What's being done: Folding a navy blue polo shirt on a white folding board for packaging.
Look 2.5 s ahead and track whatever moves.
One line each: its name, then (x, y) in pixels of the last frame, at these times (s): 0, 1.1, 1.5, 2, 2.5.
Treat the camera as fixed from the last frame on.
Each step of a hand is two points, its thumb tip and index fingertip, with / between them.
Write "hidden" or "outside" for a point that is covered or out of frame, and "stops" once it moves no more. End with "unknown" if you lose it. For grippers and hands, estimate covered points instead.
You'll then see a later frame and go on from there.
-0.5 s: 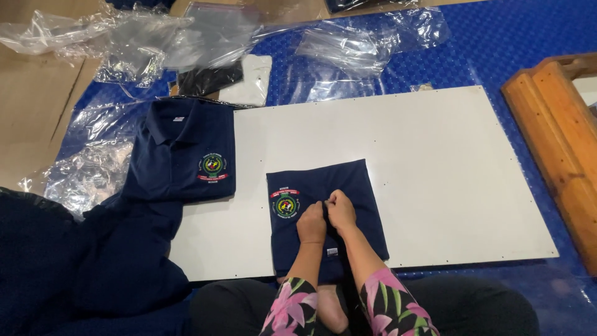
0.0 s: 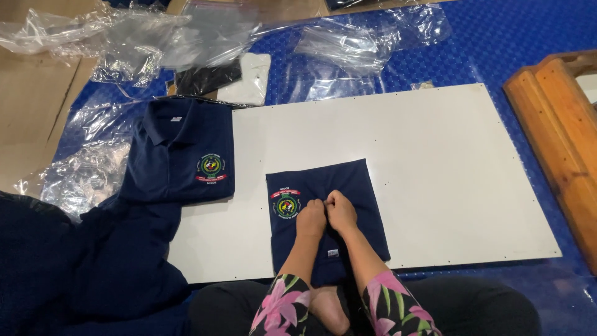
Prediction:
folded navy polo shirt: (327, 221) (323, 224) (324, 220) (322, 199) (318, 202)
left hand: (321, 203)/(319, 208) (280, 189)/(263, 181) (264, 180)/(264, 181) (256, 168)/(235, 156) (270, 219)/(255, 211)
right hand: (327, 202)/(328, 204) (360, 169)/(366, 158) (364, 167)/(366, 166) (363, 155)/(372, 144) (363, 214)/(379, 197)

